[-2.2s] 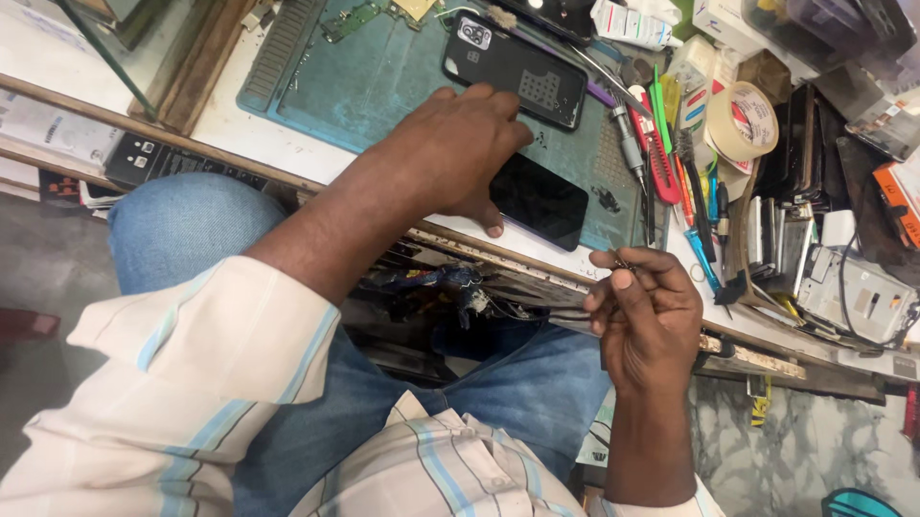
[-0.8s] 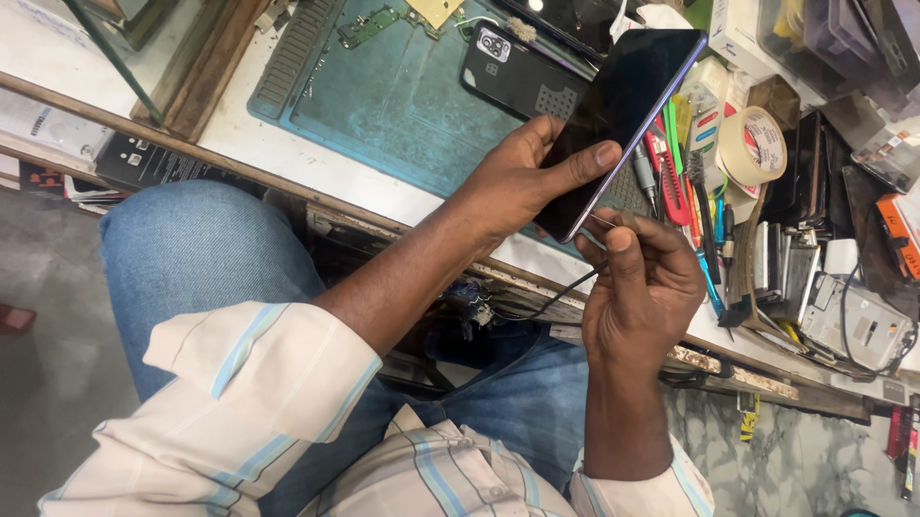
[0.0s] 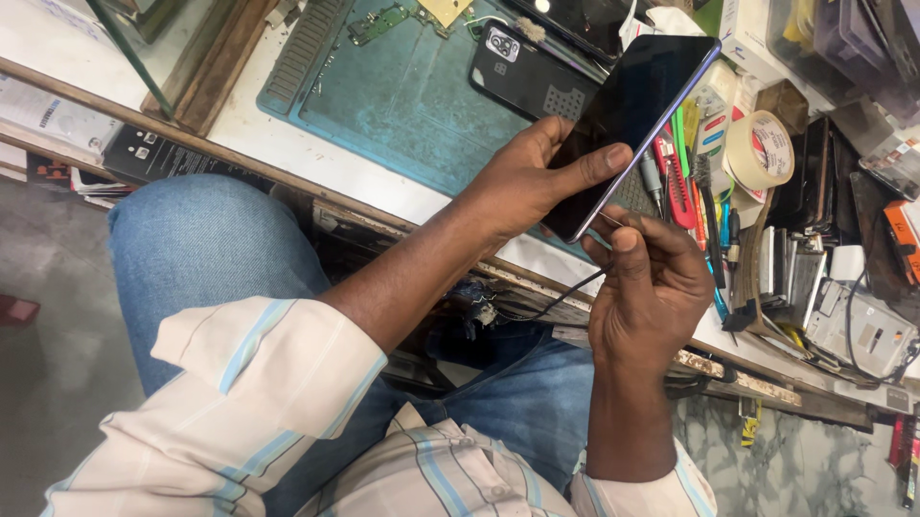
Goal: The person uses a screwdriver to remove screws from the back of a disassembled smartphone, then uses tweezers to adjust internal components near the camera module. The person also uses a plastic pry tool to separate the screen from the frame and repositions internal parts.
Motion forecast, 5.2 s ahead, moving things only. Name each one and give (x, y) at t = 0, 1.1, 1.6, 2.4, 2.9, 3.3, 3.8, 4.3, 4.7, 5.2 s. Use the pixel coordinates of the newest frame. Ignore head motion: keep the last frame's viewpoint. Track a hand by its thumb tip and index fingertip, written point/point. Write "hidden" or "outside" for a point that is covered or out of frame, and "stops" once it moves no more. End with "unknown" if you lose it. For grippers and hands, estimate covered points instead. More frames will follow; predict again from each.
smartphone with black screen: (630, 131) (633, 128) (635, 147) (622, 113) (602, 103) (594, 103) (526, 78) (562, 100) (556, 134) (552, 201)
small black pry pick: (624, 220) (624, 220) (624, 220) (624, 220) (624, 220) (624, 220) (624, 220) (624, 220) (614, 209) (646, 234)
small SIM card tray: hidden hidden hidden hidden hidden (598, 206) (635, 159) hidden hidden hidden
left hand: (617, 155)/(598, 149) (628, 173)/(589, 148) (633, 202)/(589, 154) (614, 169)/(563, 132) (599, 155)/(551, 120) (597, 148)/(551, 114) (552, 80)/(508, 59) (554, 108)/(516, 108) (560, 143)/(510, 137) (563, 206)/(519, 194)
right hand: (629, 239)/(640, 220) (641, 301)/(647, 297) (603, 256)/(601, 241) (601, 208)/(601, 206) (599, 204)/(599, 196) (614, 204)/(621, 194) (637, 167)/(642, 158) (616, 70)/(615, 52) (620, 209)/(631, 186) (644, 238)/(655, 228)

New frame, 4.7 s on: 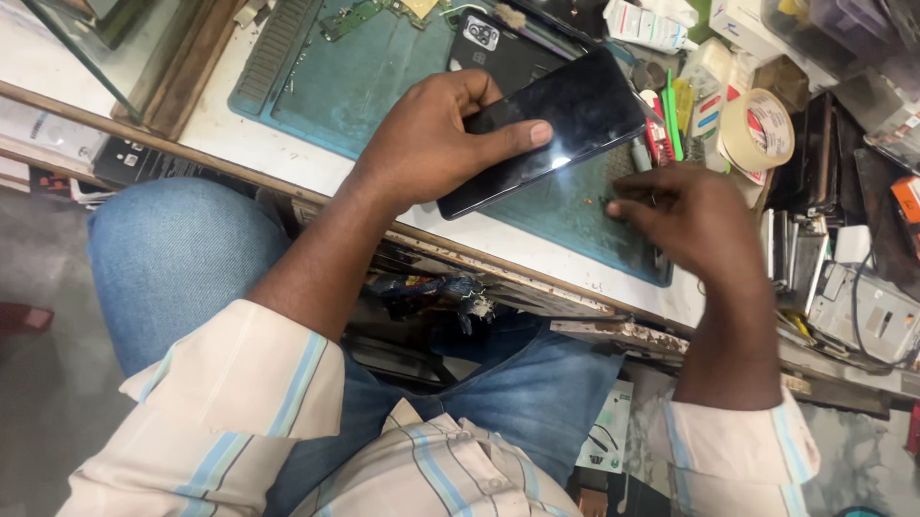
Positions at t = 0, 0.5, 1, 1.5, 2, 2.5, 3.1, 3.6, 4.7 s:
smartphone with black screen: (540, 132) (543, 200) (518, 200) (546, 206) (535, 123) (496, 103) (497, 107) (499, 112) (539, 134)
small black pry pick: (608, 205) (648, 234) (645, 224) (641, 210) (636, 190) (591, 203) (566, 203) (562, 200) (588, 106)
left hand: (544, 141)/(495, 137) (552, 205)/(510, 194) (545, 180)/(506, 209) (569, 211)/(525, 216) (562, 113)/(563, 86) (532, 75)/outside (541, 85)/(492, 16) (550, 91)/(499, 27) (578, 118)/(533, 44)
right hand: (615, 205)/(625, 181) (641, 233)/(653, 222) (599, 257)/(628, 203) (643, 224)/(665, 194) (621, 188)/(644, 152) (611, 213)/(603, 152) (571, 214)/(583, 197) (566, 214)/(575, 203) (590, 121)/(599, 109)

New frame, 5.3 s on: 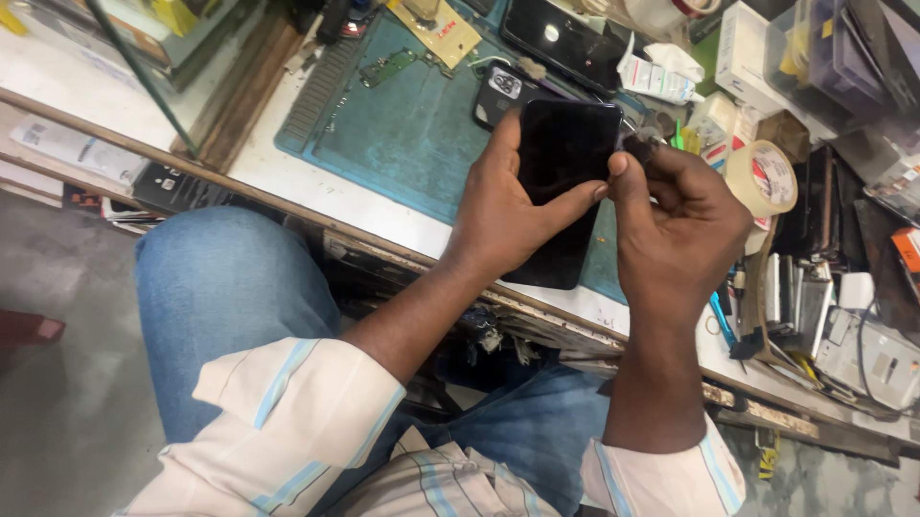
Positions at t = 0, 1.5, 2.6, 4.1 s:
smartphone with black screen: (561, 192) (610, 224) (617, 259) (603, 256)
small black pry pick: (624, 149) (710, 217) (678, 251) (647, 258)
left hand: (600, 189)/(562, 112) (651, 279)/(647, 137) (598, 274)/(657, 225) (577, 255)/(600, 239)
right hand: (619, 156)/(630, 151) (722, 222)/(741, 211) (680, 258)/(691, 249) (663, 266)/(661, 252)

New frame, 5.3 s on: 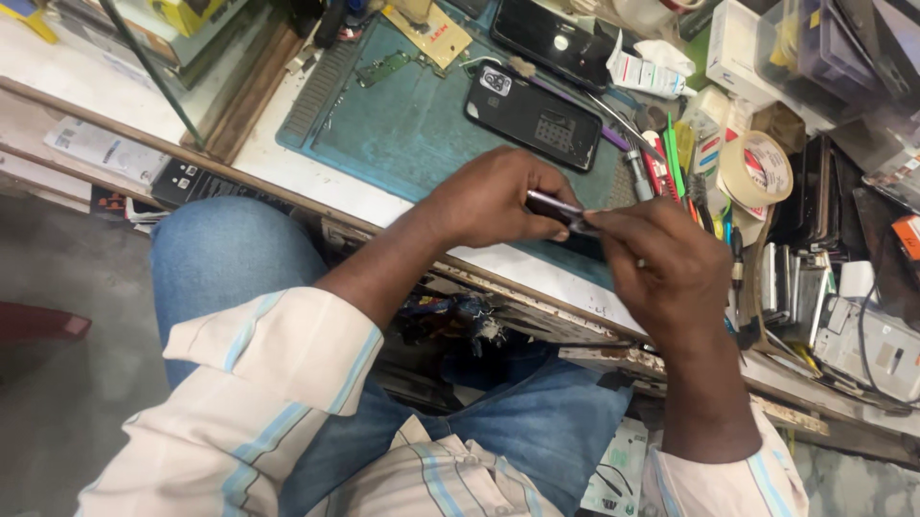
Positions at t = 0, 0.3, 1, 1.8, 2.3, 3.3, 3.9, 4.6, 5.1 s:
smartphone with black screen: (563, 225) (545, 213) (612, 199) (647, 216) (651, 220) (644, 220) (656, 201) (627, 164) (591, 156)
small black pry pick: (581, 221) (542, 200) (671, 170) (715, 189) (723, 203) (652, 206) (835, 119) hidden hidden
left hand: (558, 238)/(565, 219) (556, 234)/(556, 211) (616, 196)/(616, 159) (659, 218)/(669, 184) (659, 221)/(675, 192) (676, 241)/(656, 223) (675, 216)/(658, 195) (641, 137)/(646, 118) (565, 162)/(582, 56)
right hand: (604, 227)/(593, 211) (565, 212)/(557, 199) (657, 178)/(677, 171) (731, 190)/(736, 177) (740, 206)/(743, 191) (686, 225)/(664, 196) (807, 136)/(812, 122) (685, 225)/(593, 156) (617, 227)/(628, 164)

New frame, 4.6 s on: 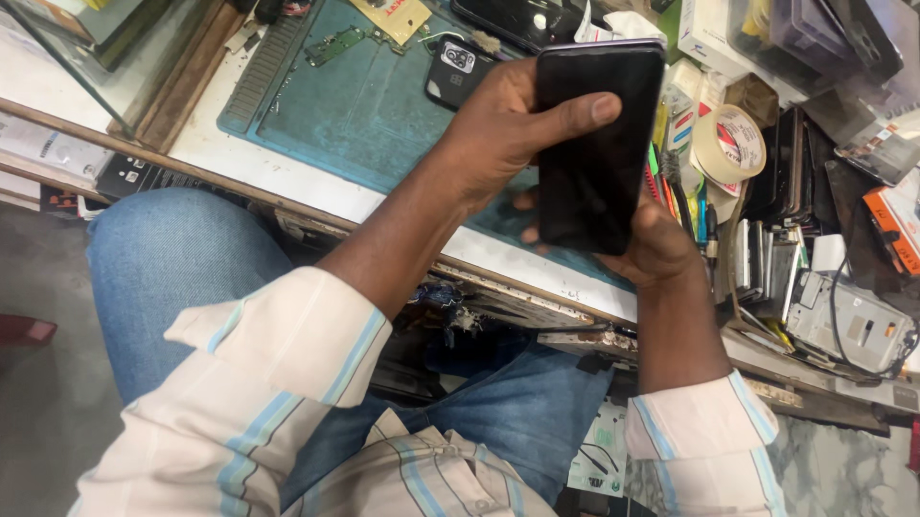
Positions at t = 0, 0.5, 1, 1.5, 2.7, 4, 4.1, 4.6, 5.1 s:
smartphone with black screen: (595, 146) (560, 140) (513, 209) (507, 197) (492, 193) stops
purple phone frame: hidden hidden (513, 211) (507, 199) (536, 82) (503, 86) stops
black motherboard cover with camera cutouts: hidden hidden (467, 188) (459, 175) stops
left hand: (607, 117)/(614, 99) (531, 146)/(547, 35) (457, 224)/(495, 145) (453, 214)/(487, 129) (458, 51)/(455, 55) (459, 82)/(456, 82) (461, 84)/(456, 83) (460, 87)/(455, 86) (465, 93)/(460, 92)
right hand: (654, 208)/(563, 140) (588, 213)/(598, 148) (517, 253)/(561, 194) (517, 249)/(549, 176) (581, 117)/(588, 94) (494, 211)/(498, 157) (489, 207)/(493, 159) (494, 195)/(501, 159) (498, 171)/(496, 148)

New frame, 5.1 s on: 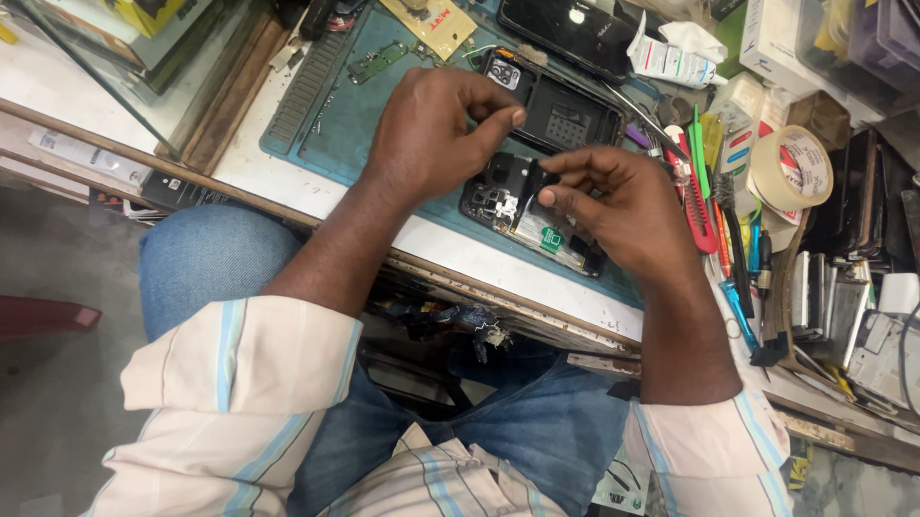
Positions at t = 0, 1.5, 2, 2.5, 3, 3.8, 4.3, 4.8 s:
black motherboard cover with camera cutouts: (502, 191) (519, 100) stops
left hand: (513, 115)/(507, 112) (500, 81)/(489, 93) (505, 105)/(493, 110) (508, 122)/(494, 125) (512, 129)/(498, 130) (467, 220)/(493, 149) (474, 228)/(495, 152) (477, 229)/(497, 150)
right hand: (543, 196)/(541, 171) (606, 107)/(613, 90) (623, 158)/(627, 150) (708, 224)/(714, 214) (688, 222)/(705, 213) (619, 164)/(598, 155) (568, 166)/(556, 159) (561, 173)/(543, 164)

